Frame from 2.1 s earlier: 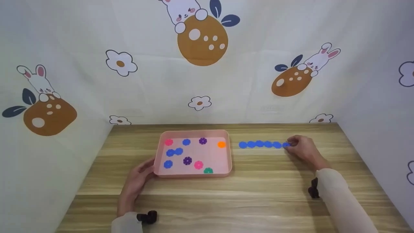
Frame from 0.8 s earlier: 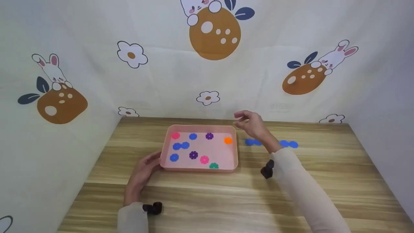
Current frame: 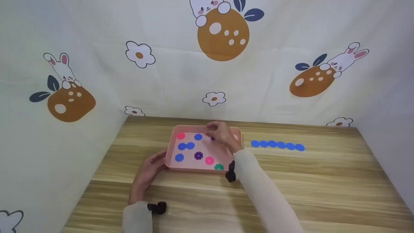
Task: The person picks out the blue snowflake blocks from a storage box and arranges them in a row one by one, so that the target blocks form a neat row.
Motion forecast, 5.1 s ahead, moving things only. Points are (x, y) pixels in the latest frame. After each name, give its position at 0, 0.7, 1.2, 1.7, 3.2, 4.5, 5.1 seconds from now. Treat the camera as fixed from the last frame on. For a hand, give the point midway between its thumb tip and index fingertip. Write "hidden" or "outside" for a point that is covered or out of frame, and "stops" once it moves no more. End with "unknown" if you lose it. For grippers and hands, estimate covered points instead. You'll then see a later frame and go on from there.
blue snowflake block: (198, 137) (198, 137) (198, 138) (199, 139) (223, 137) (299, 144) (312, 147)
right hand: (204, 132) (195, 136) (194, 137) (194, 139) (217, 138) (295, 144) (307, 148)

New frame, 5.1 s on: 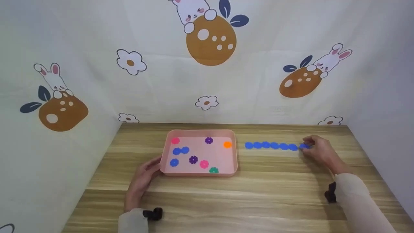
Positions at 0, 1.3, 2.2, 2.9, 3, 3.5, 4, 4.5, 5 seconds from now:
right hand: (300, 147) (297, 146) (247, 118) (201, 128) (198, 131) (186, 142) (183, 148) (181, 151) (181, 151)

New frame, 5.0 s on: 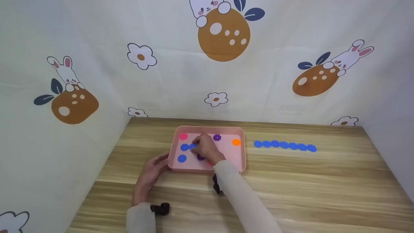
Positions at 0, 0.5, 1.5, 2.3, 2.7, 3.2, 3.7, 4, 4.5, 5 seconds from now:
blue snowflake block: (192, 147) (192, 147) (196, 144) (218, 142) (244, 138) (281, 136) (303, 143) (315, 144) (323, 148) (322, 149)
right hand: (189, 147) (188, 147) (190, 145) (212, 143) (240, 139) (277, 137) (300, 143) (311, 145) (320, 149) (310, 131)

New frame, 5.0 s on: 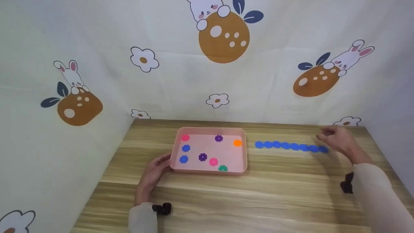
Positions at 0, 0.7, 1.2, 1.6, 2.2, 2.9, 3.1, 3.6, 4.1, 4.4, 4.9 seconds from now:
blue snowflake block: (186, 148) (186, 148) (186, 148) (186, 148) (186, 148) (186, 148) (186, 148) (186, 149) (187, 149) (187, 150) (187, 160)
right hand: (312, 132) (257, 109) (219, 113) (197, 123) (184, 141) (183, 148) stops

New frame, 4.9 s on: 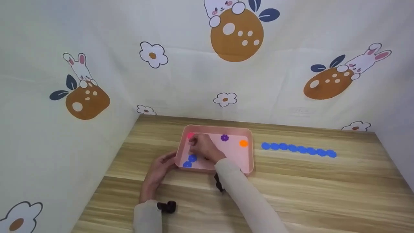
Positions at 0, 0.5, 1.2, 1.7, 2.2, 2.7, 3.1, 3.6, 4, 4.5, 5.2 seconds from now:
blue snowflake block: (192, 158) (192, 158) (192, 157) (193, 156) (201, 149) (229, 135) (259, 138) (299, 142) (327, 148) (344, 156) (343, 154)
right hand: (187, 148) (188, 158) (187, 159) (188, 159) (196, 152) (225, 140) (254, 141) (295, 145) (322, 151) (340, 159) (339, 155)

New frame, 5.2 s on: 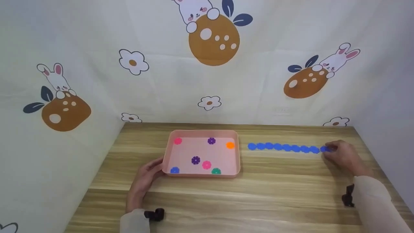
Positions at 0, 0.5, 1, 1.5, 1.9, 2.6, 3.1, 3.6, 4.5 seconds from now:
right hand: (322, 151) (301, 137) (261, 133) (219, 140) (191, 155) (173, 169) (172, 166) stops

